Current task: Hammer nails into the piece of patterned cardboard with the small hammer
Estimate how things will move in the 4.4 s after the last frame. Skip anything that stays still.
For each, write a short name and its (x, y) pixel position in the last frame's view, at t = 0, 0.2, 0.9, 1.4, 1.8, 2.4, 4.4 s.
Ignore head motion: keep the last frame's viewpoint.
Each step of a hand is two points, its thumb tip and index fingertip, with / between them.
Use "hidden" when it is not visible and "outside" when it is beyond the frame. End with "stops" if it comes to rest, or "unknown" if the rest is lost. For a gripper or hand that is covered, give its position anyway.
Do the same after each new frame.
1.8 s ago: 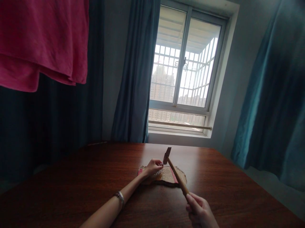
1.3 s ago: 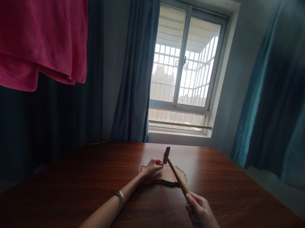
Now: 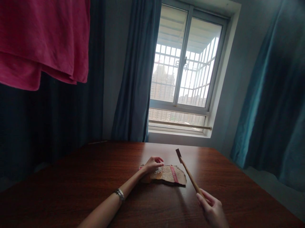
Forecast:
small hammer with wooden handle: (189, 174) (197, 178) (200, 182) (201, 184) (201, 185) (200, 185) (193, 175)
left hand: (164, 165)/(163, 163) (161, 163)/(161, 160) (149, 168)/(151, 166) (150, 170)/(153, 163) (153, 169)/(156, 164) (157, 168)/(157, 164) (158, 167)/(158, 167)
right hand: (196, 193)/(196, 191) (204, 194)/(205, 191) (210, 202)/(211, 197) (213, 205)/(212, 199) (213, 207)/(213, 199) (177, 166)/(174, 165) (199, 192)/(200, 193)

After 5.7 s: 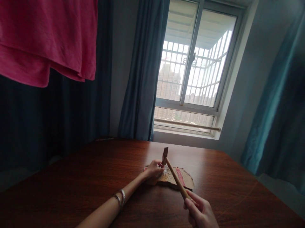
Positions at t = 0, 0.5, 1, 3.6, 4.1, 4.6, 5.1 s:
small hammer with wooden handle: (174, 175) (177, 174) (172, 177) (210, 189) stops
left hand: (164, 169)/(164, 168) (163, 170)/(164, 168) (164, 169)/(162, 171) (158, 180)/(161, 168) unknown
right hand: (186, 197)/(182, 191) (188, 195)/(184, 188) (183, 197)/(180, 190) (175, 175)/(173, 165) (172, 181)/(172, 172) unknown

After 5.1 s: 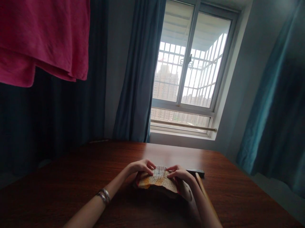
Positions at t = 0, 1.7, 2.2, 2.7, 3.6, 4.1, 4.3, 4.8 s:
small hammer with wooden handle: (203, 189) (203, 189) (213, 204) (198, 192) (109, 166) stops
piece of patterned cardboard: (161, 182) hidden hidden (223, 188) (215, 184) (162, 179) (142, 181) (125, 190)
left hand: (152, 176)/(156, 169) (171, 177)/(173, 175) (220, 202)/(209, 177) (199, 185)/(195, 170) (118, 160)/(119, 153) stops

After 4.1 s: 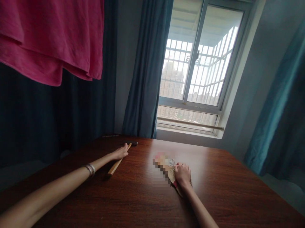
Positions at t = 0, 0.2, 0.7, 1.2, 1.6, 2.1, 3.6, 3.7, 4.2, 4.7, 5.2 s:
piece of patterned cardboard: (170, 171) (152, 172) (138, 178) stops
left hand: (127, 153)/(128, 147) (127, 154)/(128, 148) (128, 154)/(129, 149) (132, 160)/(134, 163) (132, 168)/(133, 170) (133, 171)/(134, 172) (133, 164)/(132, 169) (132, 159)/(132, 163) (131, 159)/(131, 161) unknown
right hand: (177, 165)/(178, 167) (160, 166)/(160, 167) (149, 170)/(147, 169) (149, 168)/(147, 166) (148, 165)/(147, 165) (148, 169)/(146, 169) (152, 160)/(151, 162) (152, 161)/(151, 162) (151, 162)/(148, 164) (151, 163)/(148, 161) (148, 170)/(145, 170)

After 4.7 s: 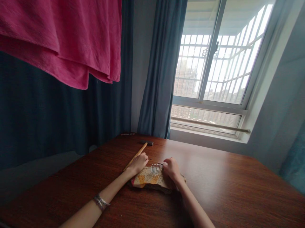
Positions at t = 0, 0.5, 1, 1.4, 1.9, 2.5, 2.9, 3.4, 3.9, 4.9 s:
right hand: (166, 164)/(163, 162) (163, 172)/(160, 171) (160, 172)/(159, 171) (164, 164)/(162, 164) (165, 165)/(164, 166) (161, 172)/(159, 171) (159, 172)/(158, 172) (162, 163)/(160, 164) (160, 164)/(160, 166) (158, 169)/(157, 170)

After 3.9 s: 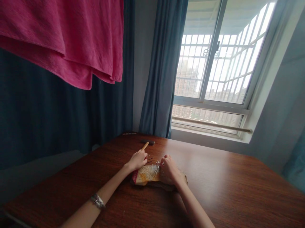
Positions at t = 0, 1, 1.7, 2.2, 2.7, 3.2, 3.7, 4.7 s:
piece of patterned cardboard: (156, 176) (156, 176) (156, 176) (156, 176) (155, 180) (156, 183) (156, 184) (187, 179)
bunch of metal nails: (158, 166) (157, 166) (159, 163) (151, 159) stops
left hand: (147, 158)/(146, 160) (156, 164)/(156, 167) (146, 160)/(145, 162) (148, 159)/(151, 157) (151, 168)/(149, 169) (157, 168)/(155, 169) (159, 169)/(154, 173) (184, 187)/(187, 167)
right hand: (162, 163)/(161, 164) (159, 168)/(158, 168) (164, 164)/(163, 164) (155, 159)/(154, 157) (159, 177)/(161, 170) (157, 179)/(160, 169) (158, 180)/(161, 169) (192, 174)/(191, 169)

